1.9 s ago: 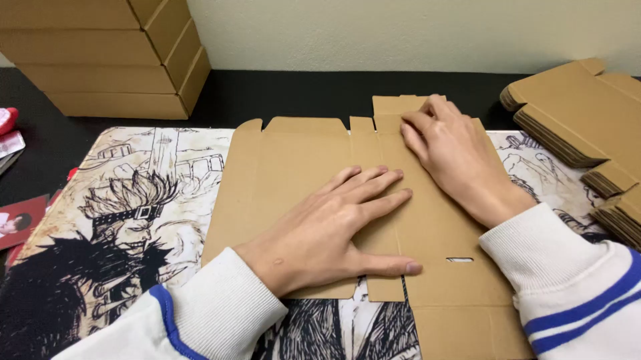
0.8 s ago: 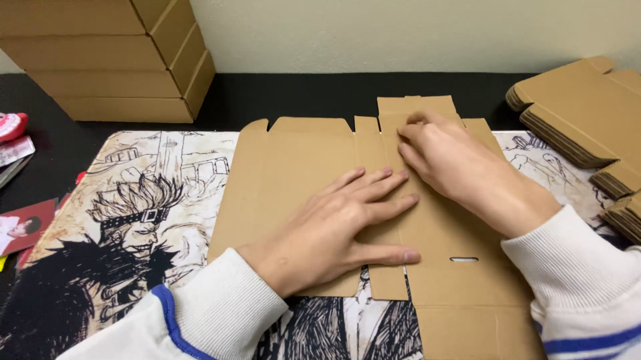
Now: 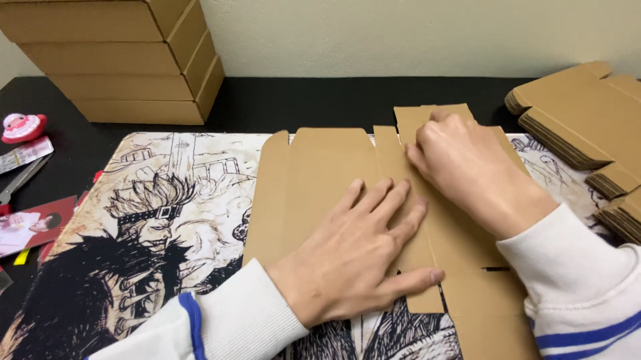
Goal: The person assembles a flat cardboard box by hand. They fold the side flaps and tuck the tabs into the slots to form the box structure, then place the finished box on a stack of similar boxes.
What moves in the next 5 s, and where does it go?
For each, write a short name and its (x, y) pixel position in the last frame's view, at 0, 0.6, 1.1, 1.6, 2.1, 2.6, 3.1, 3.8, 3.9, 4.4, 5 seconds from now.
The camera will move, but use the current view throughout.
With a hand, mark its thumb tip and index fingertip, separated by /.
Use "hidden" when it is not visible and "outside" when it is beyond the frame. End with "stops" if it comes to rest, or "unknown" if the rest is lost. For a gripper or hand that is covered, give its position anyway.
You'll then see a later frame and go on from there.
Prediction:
flat brown die-cut cardboard box blank: (409, 212) (411, 210) (403, 205) (403, 205) (403, 205) (404, 203) (401, 205) (400, 205) (404, 207) (394, 198) (381, 193)
left hand: (438, 275)/(423, 201) (361, 183)/(345, 145) (358, 181)/(343, 144) (343, 158)/(339, 140) (327, 135)/(331, 147) (316, 86)/(288, 104) (273, 75)/(278, 87) (305, 92)/(330, 111) (310, 97)/(333, 113) (342, 145)/(337, 142) (334, 154)/(329, 138)
right hand: (412, 143)/(441, 154) (394, 143)/(410, 149) (366, 152)/(384, 159) (365, 139)/(380, 149) (350, 152)/(367, 157) (294, 188)/(306, 166) (287, 215)/(286, 182) (264, 251)/(270, 157) (266, 252)/(268, 160) (344, 252)/(323, 174) (353, 251)/(337, 161)

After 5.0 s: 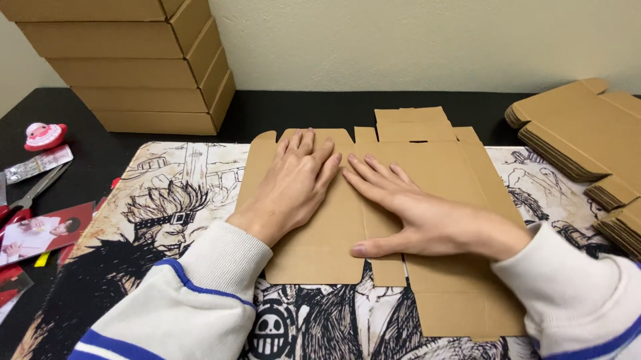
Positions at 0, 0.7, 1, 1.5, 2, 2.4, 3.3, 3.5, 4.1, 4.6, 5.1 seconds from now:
flat brown die-cut cardboard box blank: (383, 198) (372, 195) (363, 198) (351, 206) (347, 203) (345, 199) stops
left hand: (337, 162)/(333, 146) (331, 161)/(316, 160) (338, 163)/(316, 172) (335, 156)/(317, 159) (339, 159)/(334, 165) (349, 171)/(348, 147) (394, 260)/(359, 148) (398, 252)/(358, 146) (396, 250)/(359, 146) (391, 250)/(355, 147) (402, 257)/(368, 148)
right hand: (356, 254)/(341, 168) (369, 249)/(348, 173) (355, 252)/(342, 175) (332, 259)/(331, 181) (342, 261)/(341, 181) (431, 254)/(400, 181) (460, 281)/(432, 172) (452, 293)/(430, 174) (405, 286)/(391, 186) (453, 246)/(421, 167) (397, 156)/(394, 127)

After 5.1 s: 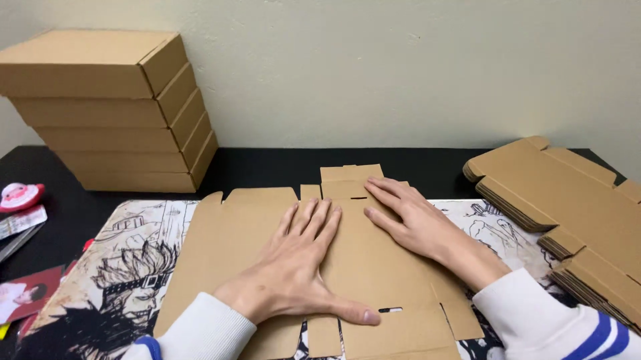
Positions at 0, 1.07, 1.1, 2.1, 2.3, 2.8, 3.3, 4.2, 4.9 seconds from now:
flat brown die-cut cardboard box blank: (322, 255) (325, 264) (325, 263) (328, 262) (333, 262) (329, 267) (336, 264) (344, 251) (344, 251)
left hand: (373, 319)/(340, 206) (368, 218)/(357, 191) (369, 218)/(357, 191) (388, 231)/(372, 199) (385, 232)/(371, 197) (372, 220)/(356, 229) (394, 331)/(368, 207) (374, 325)/(354, 208) (379, 299)/(352, 203)
right hand: (368, 212)/(365, 184) (373, 209)/(360, 193) (373, 209)/(362, 195) (413, 259)/(402, 220) (427, 283)/(398, 229) (459, 322)/(406, 232) (449, 312)/(399, 224) (452, 313)/(403, 220) (440, 293)/(401, 215)

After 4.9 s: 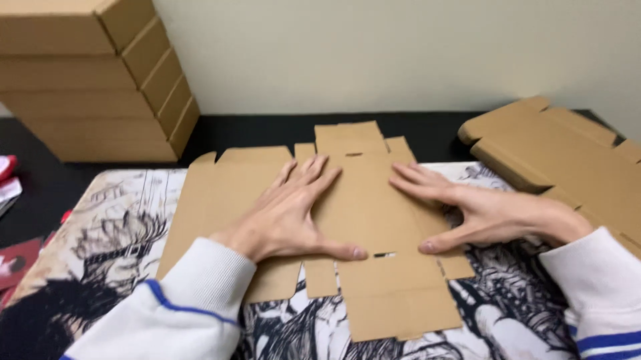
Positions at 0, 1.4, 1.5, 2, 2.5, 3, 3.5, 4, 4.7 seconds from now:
left hand: (361, 257)/(336, 166) (367, 259)/(343, 166) (360, 261)/(343, 166) (341, 269)/(342, 169) (362, 259)/(343, 167) stops
right hand: (424, 251)/(387, 176) (392, 261)/(371, 181) (407, 257)/(380, 180) (426, 250)/(388, 184) (424, 252)/(384, 185) (409, 254)/(373, 189) (397, 295)/(367, 193) (370, 286)/(358, 192) (408, 255)/(379, 175)

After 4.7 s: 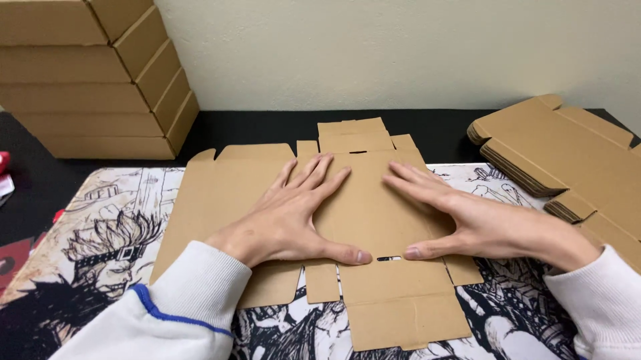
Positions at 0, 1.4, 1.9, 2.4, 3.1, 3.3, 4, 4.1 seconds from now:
flat brown die-cut cardboard box blank: (320, 208) (350, 205) (339, 201) (341, 205) (333, 207) (328, 203) (323, 200) (322, 200)
left hand: (366, 262)/(348, 168) (376, 219)/(352, 162) (356, 205)/(333, 159) (361, 211)/(334, 164) (357, 236)/(337, 174) (349, 233)/(332, 175) (357, 250)/(327, 167) (356, 249)/(327, 168)
right hand: (410, 258)/(381, 175) (395, 157)/(393, 140) (403, 169)/(400, 147) (410, 170)/(409, 154) (405, 182)/(402, 158) (425, 220)/(403, 171) (433, 241)/(400, 177) (432, 240)/(401, 175)

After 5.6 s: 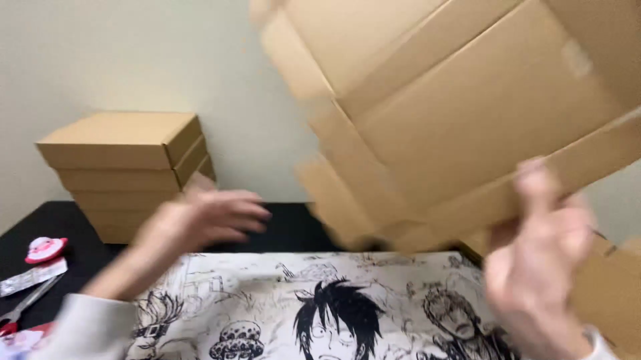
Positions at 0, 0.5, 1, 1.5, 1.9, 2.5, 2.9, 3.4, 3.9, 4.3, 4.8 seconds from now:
flat brown die-cut cardboard box blank: (441, 70) (351, 158) (320, 166) (322, 167) (334, 166) (342, 162) (331, 161) (345, 158) (345, 162) (336, 160) (320, 149)
left hand: (207, 181)/(259, 203) (290, 267)/(293, 266) (294, 255)/(298, 294) (285, 255)/(300, 287) (293, 250)/(304, 259) (299, 258)/(325, 298) (285, 251)/(301, 263) (292, 255)/(317, 297) (297, 255)/(289, 248) (295, 255)/(315, 304) (291, 253)/(302, 265)
right hand: (531, 163)/(545, 176) (380, 263)/(375, 267) (385, 256)/(404, 247) (375, 252)/(374, 255) (380, 258)/(383, 253) (397, 251)/(393, 256) (387, 255)/(384, 261) (402, 244)/(398, 245) (403, 245)/(398, 242) (403, 246)/(409, 255) (404, 245)/(403, 251)

